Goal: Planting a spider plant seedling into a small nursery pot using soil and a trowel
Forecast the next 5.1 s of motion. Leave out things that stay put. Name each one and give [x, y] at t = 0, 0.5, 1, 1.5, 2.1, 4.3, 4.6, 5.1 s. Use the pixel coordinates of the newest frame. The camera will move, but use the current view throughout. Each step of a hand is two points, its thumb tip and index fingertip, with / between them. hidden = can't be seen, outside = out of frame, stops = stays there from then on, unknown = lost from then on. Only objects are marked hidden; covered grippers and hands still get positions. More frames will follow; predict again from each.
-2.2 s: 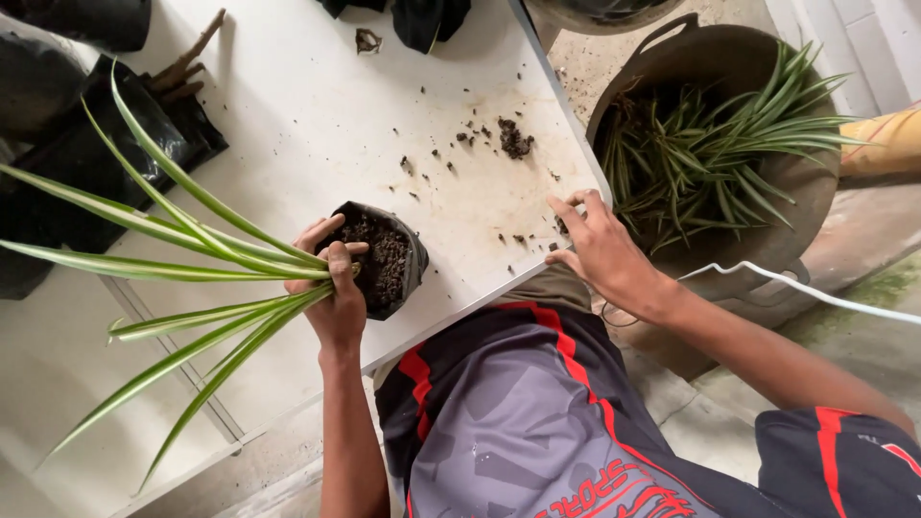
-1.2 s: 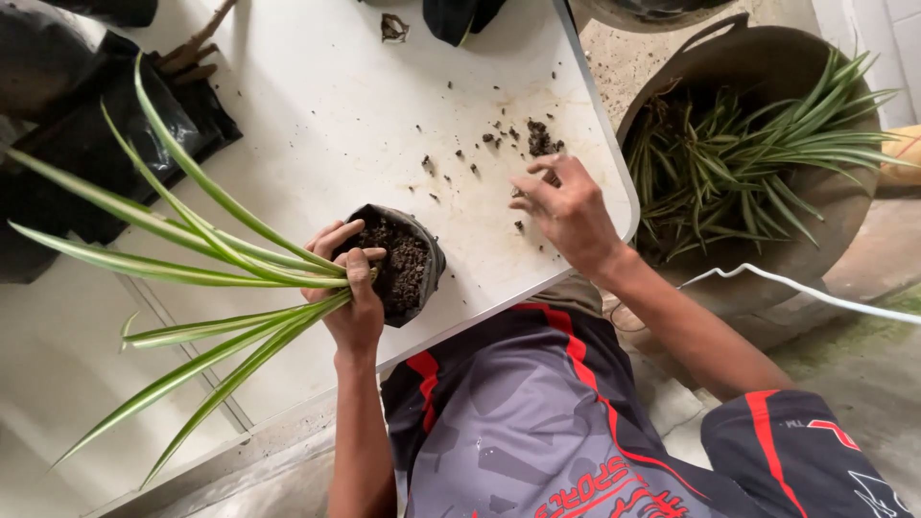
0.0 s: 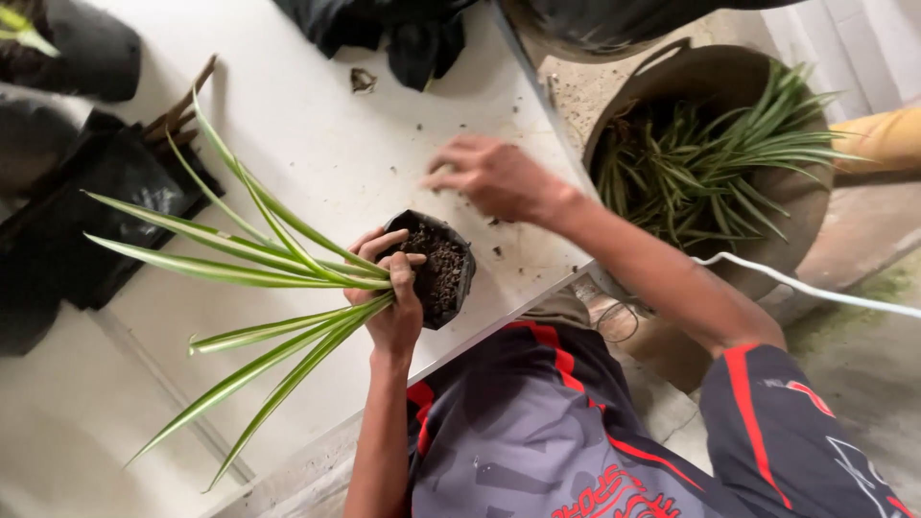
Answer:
spider plant seedling: [319, 276] [345, 259] [352, 245] [362, 238] [386, 225] [404, 267] [418, 260] [433, 243]
small black nursery bag pot: [432, 269] [451, 256] [458, 254] [466, 253] [489, 263] [442, 257] [459, 248] [474, 244]
left hand: [396, 252]/[424, 262] [417, 237]/[442, 248] [423, 229]/[448, 242] [432, 226]/[454, 238] [461, 232]/[478, 249] [396, 277]/[406, 285] [449, 263]/[456, 273] [471, 242]/[462, 263]
right hand: [456, 171]/[439, 190] [464, 112]/[438, 120] [525, 130]/[507, 136] [522, 164]/[499, 159] outside outside outside outside

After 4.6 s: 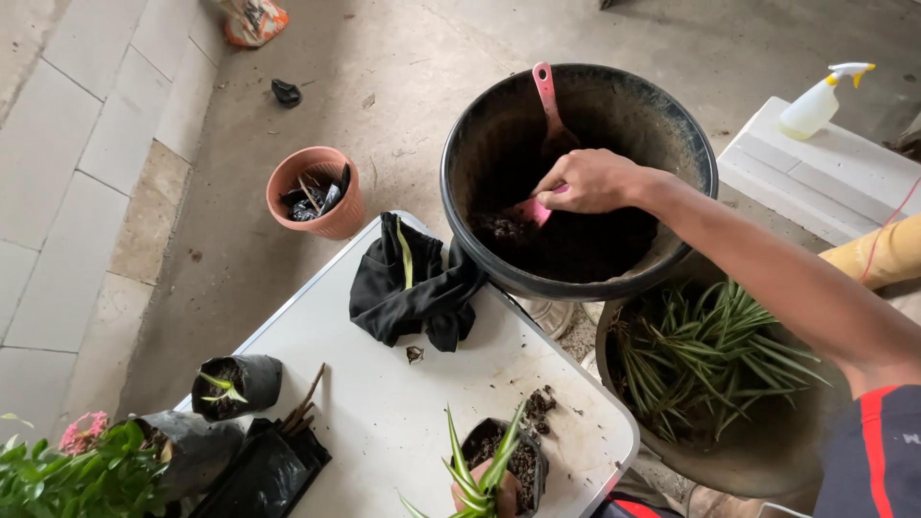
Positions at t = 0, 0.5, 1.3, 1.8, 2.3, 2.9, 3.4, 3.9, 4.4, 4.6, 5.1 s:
spider plant seedling: [478, 482] [479, 472] [473, 482] [464, 476] [451, 450] [448, 471] [445, 485] outside outside outside outside
small black nursery bag pot: [511, 463] [512, 466] [509, 484] [516, 491] [500, 497] [493, 497] [495, 499] [481, 490] stops
bright pink trowel: [537, 209] [569, 235] [586, 243] [608, 234] [591, 386] [521, 447] [522, 460] [534, 455] [537, 453] [515, 433] [491, 421]
left hand: [506, 480]/[513, 489] [508, 466]/[507, 485] [500, 467]/[515, 499] [496, 462]/[511, 483] [478, 446]/[497, 461] [475, 461]/[498, 474] [472, 471]/[497, 485] [456, 503]/[488, 512] [460, 496]/outside [458, 502]/outside [453, 507]/outside
right hand: [541, 198]/[537, 205] [574, 227]/[564, 224] [595, 228]/[583, 222] [620, 219]/[605, 203] [620, 377]/[582, 353] [539, 458]/[542, 437] [564, 474]/[523, 457] [556, 466]/[553, 444] [550, 445]/[550, 429] [535, 430]/[529, 417] [508, 400]/[490, 401]

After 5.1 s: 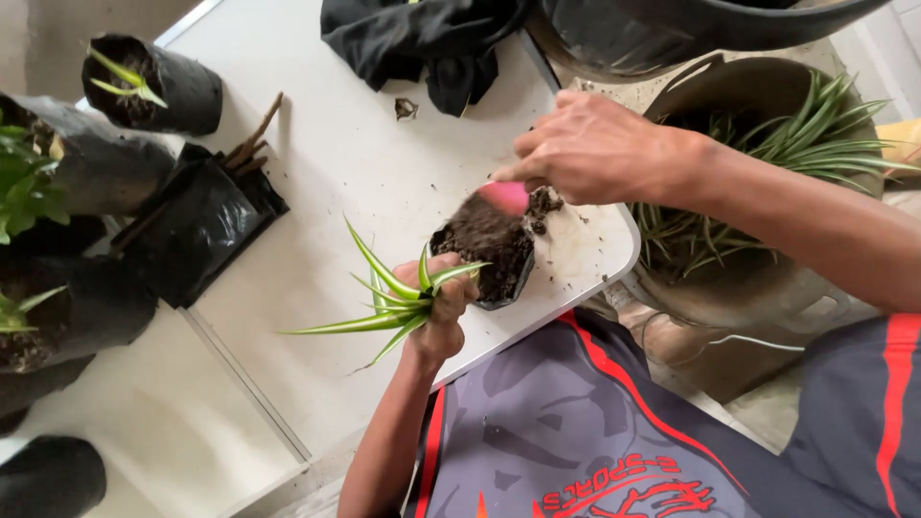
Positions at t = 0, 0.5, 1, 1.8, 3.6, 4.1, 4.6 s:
spider plant seedling: [403, 302] [418, 286] [428, 280] [444, 241] hidden hidden [436, 258]
bright pink trowel: [505, 199] [531, 225] [539, 216] [553, 255] outside outside outside
left hand: [455, 276]/[474, 305] [472, 269]/[482, 290] [477, 271]/[489, 275] [482, 236]/[492, 266] unknown
right hand: [528, 181]/[502, 181] [550, 223]/[539, 208] [558, 215]/[548, 200] [570, 264]/[574, 247] outside outside outside

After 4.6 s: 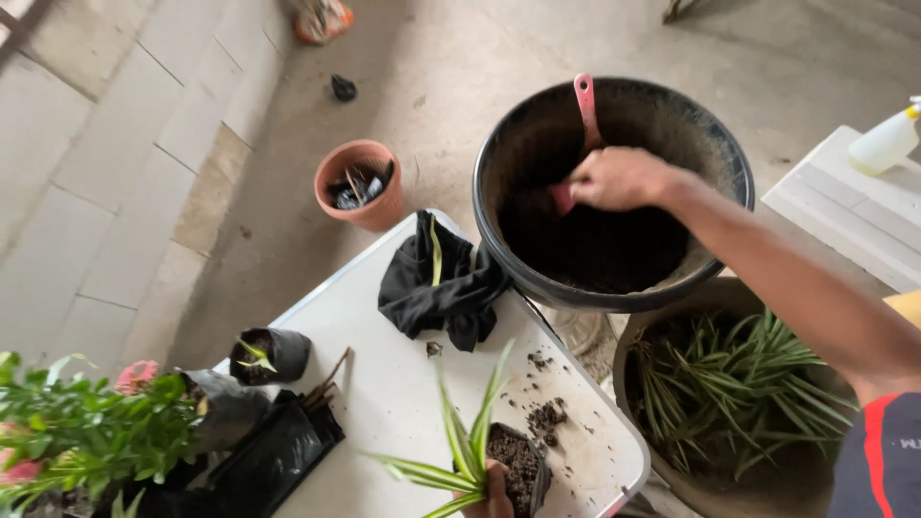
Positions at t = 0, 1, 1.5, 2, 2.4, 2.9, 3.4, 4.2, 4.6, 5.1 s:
spider plant seedling: [463, 468] [463, 447] [464, 448] [461, 450] [455, 443] [463, 444] [448, 436] [456, 426] [458, 431] [453, 444]
small black nursery bag pot: [515, 468] [514, 456] [515, 467] [513, 479] [513, 483] [517, 488] [501, 492] [496, 498] [498, 501] [499, 491]
bright pink trowel: [563, 197] [562, 236] [574, 236] [576, 240] [580, 246] [622, 270] [582, 440] [530, 468] [530, 473] [513, 465]
left hand: [496, 462]/[501, 469] [499, 438]/[500, 442] [493, 451]/[506, 462] [493, 452]/[502, 477] [490, 452]/[506, 464] [493, 450]/[507, 470] [475, 441]/[476, 477] [488, 438]/[471, 480] [489, 440]/[472, 480] [478, 444]/[467, 482]
right hand: [570, 194]/[570, 203] [569, 232]/[567, 240] [582, 233]/[573, 235] [585, 241]/[580, 227] [593, 249]/[586, 230] [642, 295]/[623, 252] [595, 461]/[570, 414] [527, 463]/[550, 465] [530, 484]/[558, 476] [544, 494]/[534, 479]

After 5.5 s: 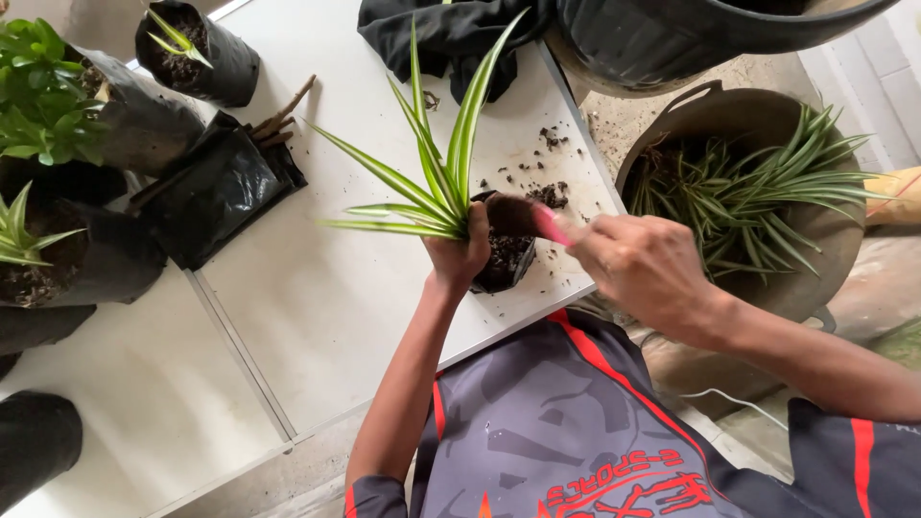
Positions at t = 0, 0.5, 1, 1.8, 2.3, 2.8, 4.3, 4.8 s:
spider plant seedling: [443, 194] [450, 186] [444, 186] [451, 197] [441, 215] [419, 221] [435, 217] [438, 218]
bright pink trowel: [547, 222] [554, 256] [552, 212] [666, 73] outside outside outside outside
left hand: [479, 200]/[466, 235] [484, 204]/[473, 233] [477, 209]/[465, 208] [486, 214]/[482, 243] [477, 226]/[471, 226] [472, 219]/[445, 208] [477, 223]/[478, 243] [478, 225]/[482, 237]
right hand: [574, 246]/[574, 243] [561, 272]/[566, 262] [567, 225]/[563, 212] outside unknown

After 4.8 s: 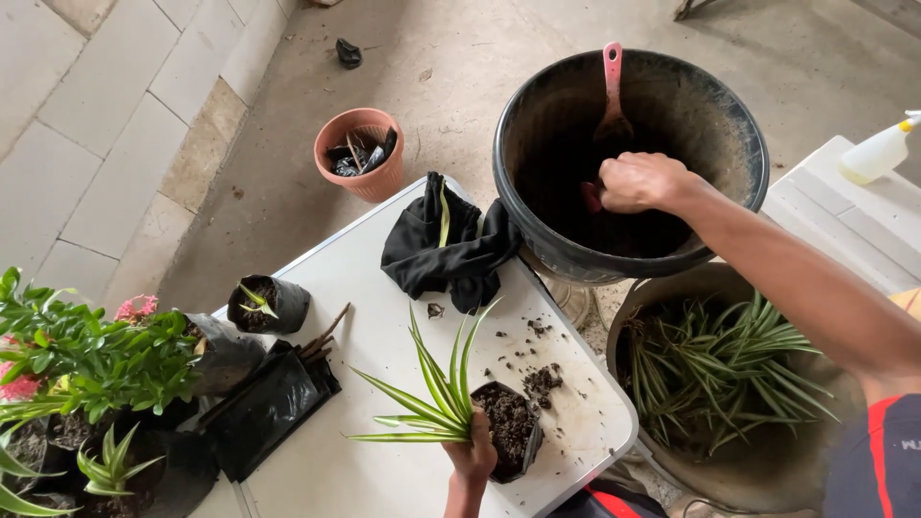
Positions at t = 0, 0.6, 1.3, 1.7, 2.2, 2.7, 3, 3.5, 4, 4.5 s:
spider plant seedling: [446, 410] [445, 413] [465, 407] [470, 410] [470, 411] [472, 413] [470, 417] [473, 418] [459, 407] [444, 407]
bright pink trowel: [591, 196] [584, 190] [575, 200] [590, 202] [594, 204] [594, 213] [594, 202] [601, 207] [623, 255] [562, 384]
left hand: [481, 413]/[487, 424] [481, 415]/[485, 431] [494, 410]/[495, 438] [498, 413]/[495, 443] [500, 416]/[498, 446] [501, 418]/[498, 447] [501, 418]/[497, 447] [502, 418]/[501, 446] [492, 408]/[486, 442] [475, 404]/[484, 422]
right hand: [618, 196]/[621, 198] [617, 182]/[619, 190] [589, 186]/[583, 193] [598, 192]/[599, 203] [598, 194]/[600, 197] [599, 200]/[602, 208] [600, 195]/[602, 204] [608, 196]/[615, 213] [645, 252]/[628, 240] [581, 402]/[564, 369]

